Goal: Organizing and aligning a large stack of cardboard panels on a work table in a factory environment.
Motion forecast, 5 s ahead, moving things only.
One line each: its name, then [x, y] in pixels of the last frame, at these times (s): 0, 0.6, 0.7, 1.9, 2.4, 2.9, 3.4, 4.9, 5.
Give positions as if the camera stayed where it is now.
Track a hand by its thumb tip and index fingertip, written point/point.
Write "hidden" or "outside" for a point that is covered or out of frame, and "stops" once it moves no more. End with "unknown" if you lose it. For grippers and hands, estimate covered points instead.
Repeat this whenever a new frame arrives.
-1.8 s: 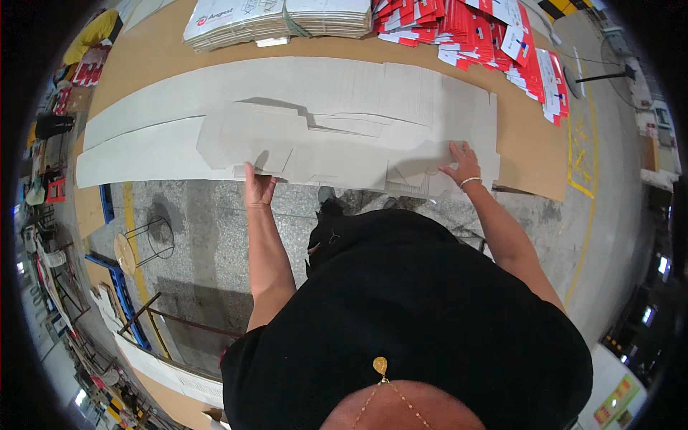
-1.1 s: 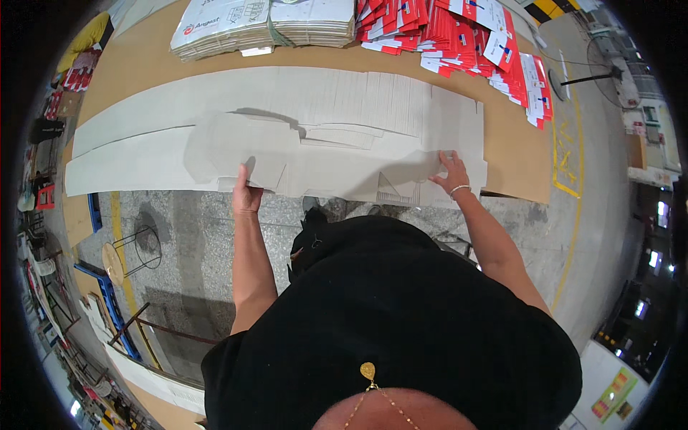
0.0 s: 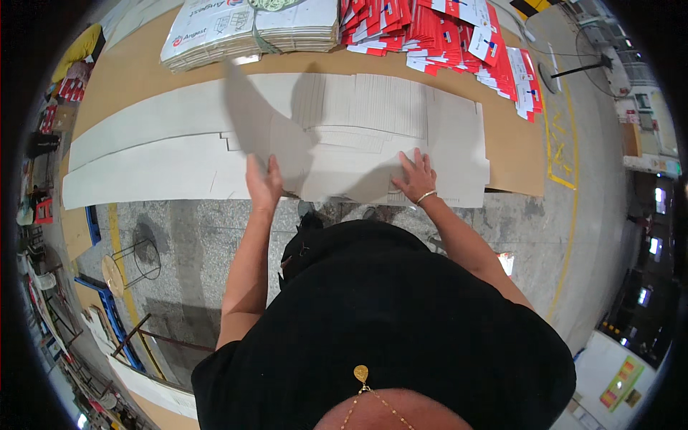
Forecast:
stack of grey die-cut cardboard panels: [328, 163] [328, 165] [309, 160] [315, 157] [328, 160] [329, 154] [293, 159] [272, 159] [273, 160]
left hand: [274, 158]/[260, 149] [269, 164]/[256, 157] [254, 166]/[253, 162] [248, 161]/[246, 154] [254, 153]/[249, 142] [260, 151]/[253, 151] [215, 182]/[226, 171] [226, 169]/[236, 184] [225, 168]/[236, 183]
right hand: [395, 182]/[401, 154] [401, 182]/[408, 155] [402, 182]/[409, 156] [414, 183]/[420, 157] [418, 185]/[424, 158] [422, 183]/[428, 158] [355, 134]/[353, 114] [263, 132]/[271, 128] [263, 132]/[271, 128]

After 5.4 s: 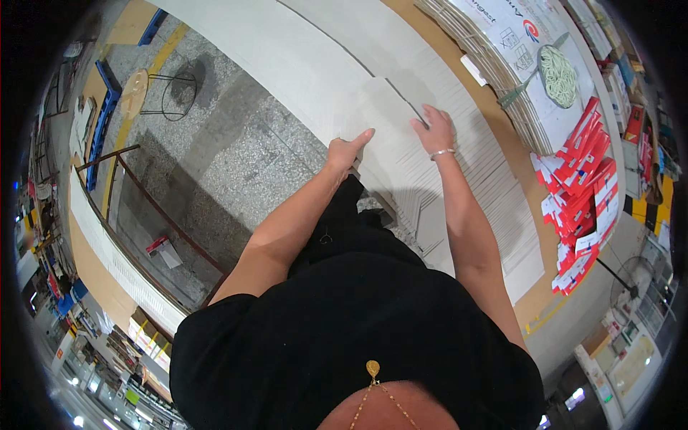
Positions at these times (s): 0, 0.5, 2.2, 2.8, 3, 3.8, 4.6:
stack of grey die-cut cardboard panels: [412, 170] [410, 170] [415, 182] [416, 185] [414, 185] [423, 196] [427, 198]
left hand: [371, 135]/[361, 149] [359, 125]/[357, 145] [383, 196]/[387, 182] [401, 216]/[403, 198] [403, 214]/[402, 196] [415, 237]/[408, 207] [418, 232]/[406, 206]
right hand: [413, 122]/[424, 110] [400, 113]/[408, 104] [441, 167]/[446, 154] [440, 164]/[442, 152] [440, 163]/[442, 152] [442, 156]/[444, 146] [450, 165]/[452, 156]

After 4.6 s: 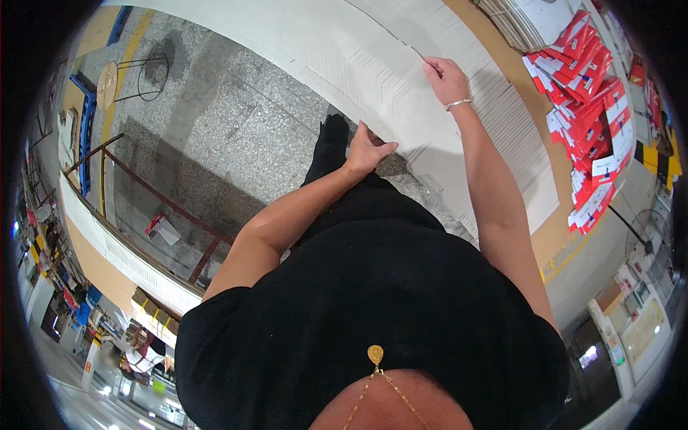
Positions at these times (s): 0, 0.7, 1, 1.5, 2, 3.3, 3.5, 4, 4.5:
stack of grey die-cut cardboard panels: [404, 106] [407, 109] [402, 106] [397, 100] [386, 85] [444, 141] [435, 132] stops
left hand: [398, 145]/[381, 119] [394, 134]/[383, 119] [380, 125]/[381, 128] [386, 128]/[381, 123] [362, 96]/[368, 96] [397, 113]/[404, 89] [355, 77]/[361, 77] [344, 65]/[349, 64] [344, 60]/[348, 61]
right hand: [425, 67]/[427, 60] [435, 73]/[434, 69] [430, 71]/[430, 66] [421, 65]/[422, 58] [398, 49]/[398, 41] [446, 190]/[471, 172] [448, 192]/[473, 175] stops

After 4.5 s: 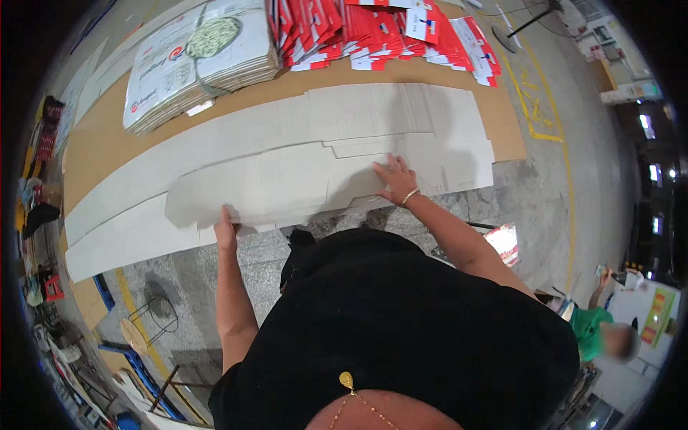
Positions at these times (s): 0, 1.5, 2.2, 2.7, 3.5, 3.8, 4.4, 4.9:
stack of grey die-cut cardboard panels: [310, 180] [310, 174] [295, 185] [297, 185] [295, 186] [288, 187] [235, 202] [232, 202]
left hand: [222, 209]/[229, 205] [235, 190]/[220, 184] [233, 213]/[230, 209] [235, 216]/[232, 213] [236, 213]/[239, 211] [229, 220]/[229, 215] [216, 233]/[214, 235] [204, 236]/[186, 236]
right hand: [378, 195]/[375, 165] [395, 192]/[391, 163] [404, 192]/[397, 164] [403, 194]/[397, 166] [405, 192]/[398, 163] [400, 188]/[393, 161] [209, 179]/[207, 165] [212, 176]/[217, 168]

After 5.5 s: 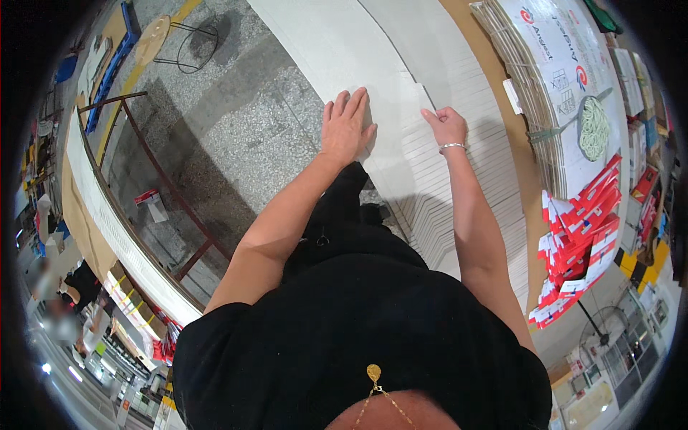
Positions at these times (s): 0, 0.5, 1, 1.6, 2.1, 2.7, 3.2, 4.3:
stack of grey die-cut cardboard panels: [414, 167] [415, 168] [418, 172] [416, 173] [418, 176] [430, 210] [431, 208] [440, 230]
left hand: [372, 127]/[365, 95] [376, 128]/[367, 96] [373, 126]/[368, 96] [372, 124]/[382, 102] [374, 125]/[381, 100] [391, 186]/[400, 159] [390, 188]/[400, 160] [419, 196]/[419, 186]
right hand: [422, 113]/[435, 119] [423, 116]/[437, 123] [434, 122]/[443, 127] [428, 128]/[439, 132] [431, 129]/[441, 134] [451, 174]/[457, 173] [452, 176]/[458, 173] [459, 200]/[464, 196]

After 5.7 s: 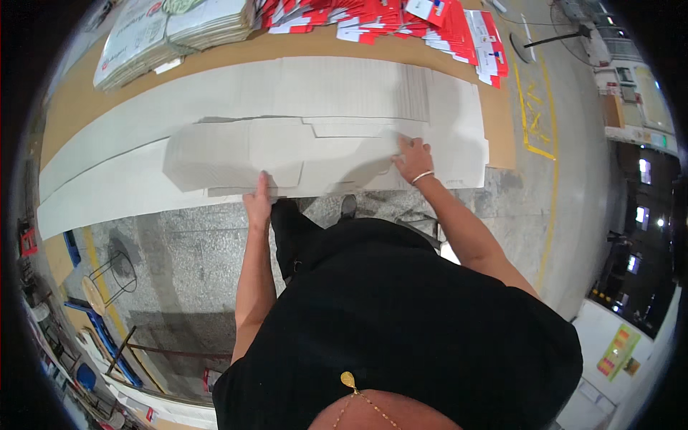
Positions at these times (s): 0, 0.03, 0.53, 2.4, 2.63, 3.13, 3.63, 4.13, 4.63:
stack of grey die-cut cardboard panels: [301, 156] [300, 154] [309, 155] [330, 153] [315, 150] [311, 150] [268, 166] [244, 166] [240, 163]
left hand: [266, 175]/[267, 173] [268, 175]/[268, 174] [256, 173]/[253, 170] [264, 160]/[250, 147] [254, 166]/[249, 158] [242, 168]/[246, 161] [218, 191]/[218, 188] [209, 191]/[213, 187] [203, 181]/[177, 176]
right hand: [395, 161]/[399, 139] [394, 160]/[400, 138] [398, 159]/[404, 137] [413, 160]/[418, 138] [415, 160]/[419, 138] [418, 155]/[422, 136] [243, 119]/[240, 104] [221, 133]/[216, 120] [221, 127]/[231, 121]

